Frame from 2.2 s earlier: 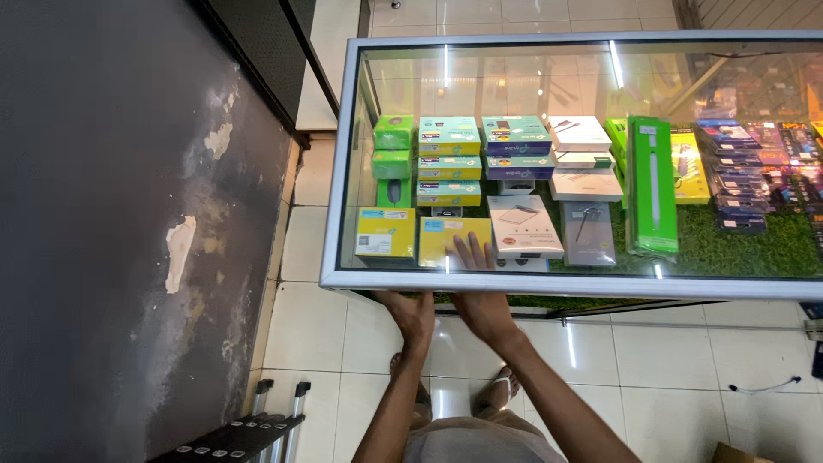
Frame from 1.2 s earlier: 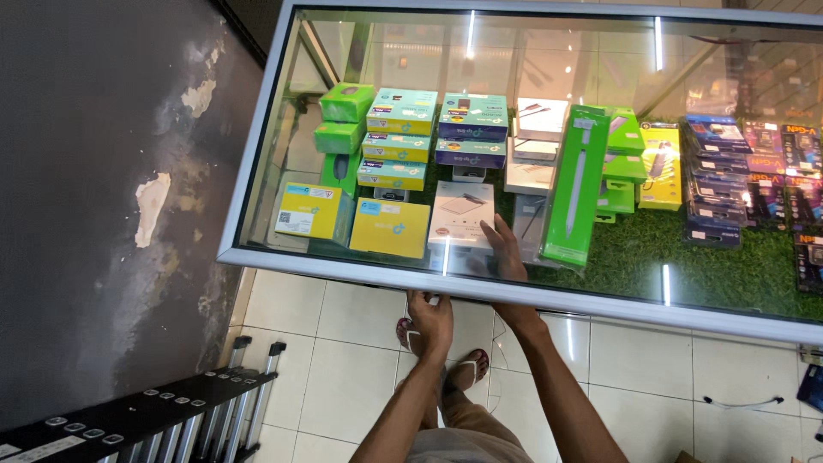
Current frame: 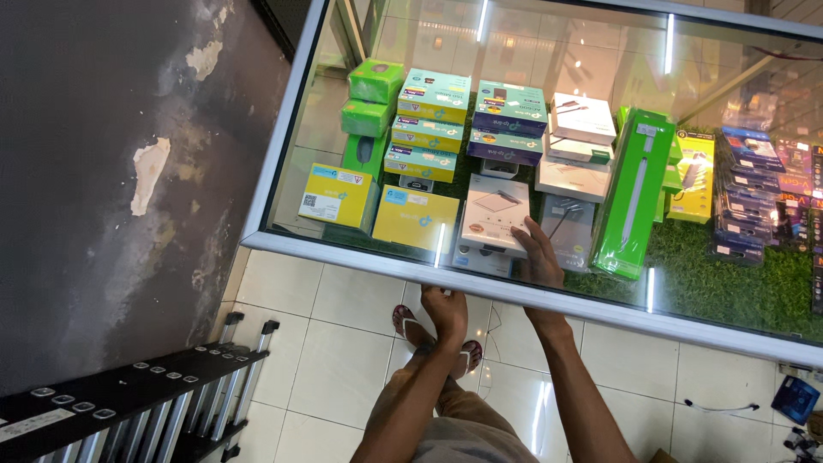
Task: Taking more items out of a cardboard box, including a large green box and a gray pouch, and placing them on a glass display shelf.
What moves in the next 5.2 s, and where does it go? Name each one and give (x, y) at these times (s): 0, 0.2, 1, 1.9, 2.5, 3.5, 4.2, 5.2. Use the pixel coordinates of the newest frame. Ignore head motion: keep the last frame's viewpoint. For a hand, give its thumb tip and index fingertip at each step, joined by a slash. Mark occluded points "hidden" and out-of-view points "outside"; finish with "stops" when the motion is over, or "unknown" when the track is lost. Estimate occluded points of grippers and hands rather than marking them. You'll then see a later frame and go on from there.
long green stylus box: (633, 195) (633, 195) (633, 195) (633, 195) (633, 195) (633, 195) (633, 195) (580, 414)
left hand: (451, 279)/(451, 270) (451, 281)/(449, 271) (450, 282)/(446, 273) (456, 279)/(452, 270) (457, 278)/(454, 271) (455, 278)/(448, 272) (590, 358)/(580, 341) outside/(553, 414)
right hand: (524, 253)/(511, 227) (522, 251)/(511, 228) (521, 251)/(519, 226) (519, 250)/(517, 227) (523, 251)/(524, 226) (522, 256)/(527, 229) (626, 394)/(629, 385) (642, 449)/(659, 400)

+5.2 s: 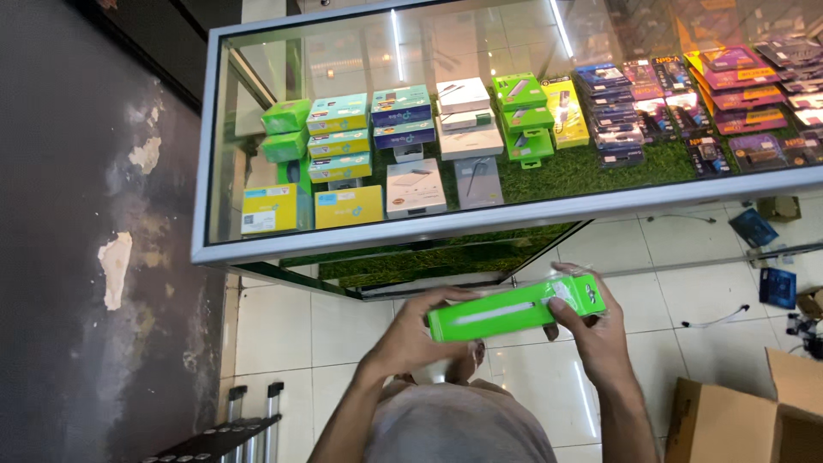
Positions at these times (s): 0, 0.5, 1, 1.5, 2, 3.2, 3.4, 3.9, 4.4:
long green stylus box: (517, 309) (442, 303) (445, 331) (496, 281) (527, 191) (533, 189) (546, 195) (578, 193) (575, 219)
gray USB hub box: (478, 183) (478, 183) (478, 183) (478, 183) (478, 183) (484, 185) (493, 195) (514, 180) (508, 155)
left hand: (473, 348)/(474, 297) (373, 317)/(362, 274) (384, 327)/(380, 279) (487, 240)/(484, 248) (506, 207)/(498, 187) (493, 203)/(462, 182) (494, 214)/(474, 193) (516, 197)/(487, 179) (508, 174)/(479, 155)
right hand: (551, 300)/(557, 262) (497, 338)/(513, 300) (492, 386)/(505, 355) (492, 280)/(490, 277) (530, 192)/(532, 205) (533, 187)/(543, 201) (543, 200)/(541, 213) (575, 202)/(573, 200) (571, 217)/(575, 242)

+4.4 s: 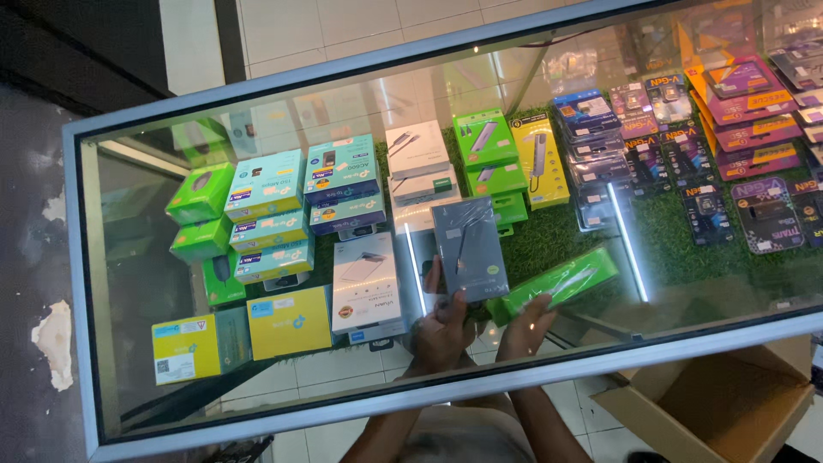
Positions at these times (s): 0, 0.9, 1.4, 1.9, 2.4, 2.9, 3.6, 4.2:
gray USB hub box: (469, 250) (531, 262) (535, 268) (528, 273) (518, 271) (515, 251) (511, 240) (510, 236)
left hand: (466, 300)/(432, 264) (498, 282)/(492, 259) (493, 240)/(482, 237) (489, 237)/(487, 233) (494, 232)/(486, 228) (491, 227)/(487, 222) (493, 230)/(489, 222) (493, 224)/(488, 216)
right hand: (547, 296)/(553, 309) (542, 291)/(544, 291) (540, 295)/(549, 300) (518, 304)/(546, 310) (522, 304)/(539, 302) (520, 281)/(530, 276) (512, 254)/(536, 259) (508, 248)/(534, 253)

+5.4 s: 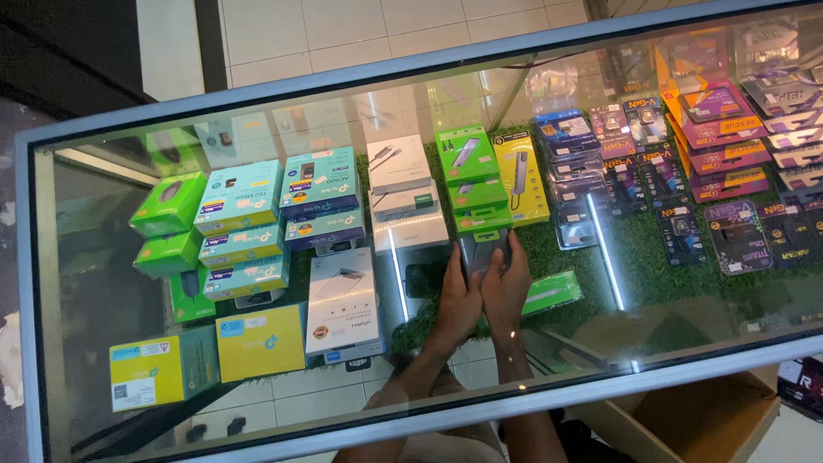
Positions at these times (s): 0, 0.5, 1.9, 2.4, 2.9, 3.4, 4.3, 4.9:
long green stylus box: (540, 295) (540, 295) (530, 305) (518, 312) (477, 323) (435, 306) (445, 287) (450, 289)
left hand: (478, 278)/(457, 247) (480, 279)/(458, 247) (479, 342)/(478, 309) (480, 343)/(466, 309) (466, 384)/(434, 331) (459, 360)/(422, 310) (454, 341)/(437, 308) (453, 348)/(437, 316)
right hand: (499, 252)/(511, 232) (499, 258)/(508, 235) (500, 317)/(542, 298) (513, 317)/(555, 316) (479, 328)/(517, 302) (438, 328)/(448, 297) (449, 328)/(459, 298) (451, 335)/(459, 305)

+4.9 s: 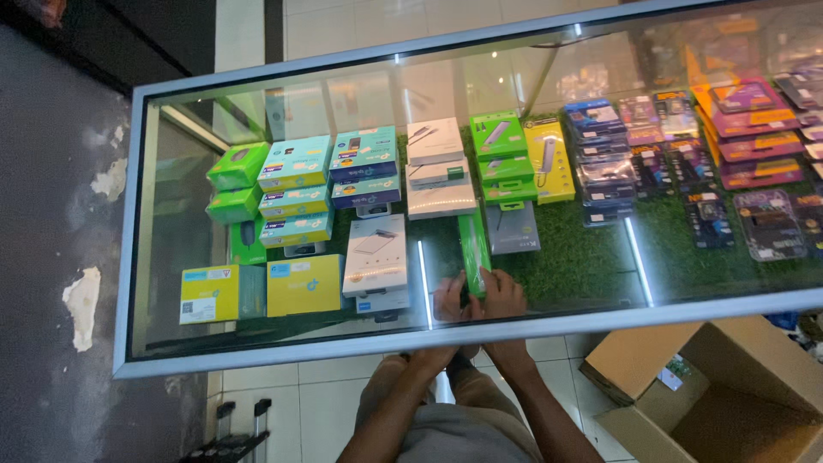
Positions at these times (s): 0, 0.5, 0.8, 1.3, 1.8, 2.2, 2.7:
left hand: (475, 305)/(461, 277) (462, 406)/(465, 368) outside/(503, 431) outside outside (819, 440)/(786, 420) (671, 376)/(666, 365)
right hand: (474, 298)/(483, 269) (466, 416)/(482, 386) outside/(527, 448) outside outside outside (672, 400)/(668, 400)

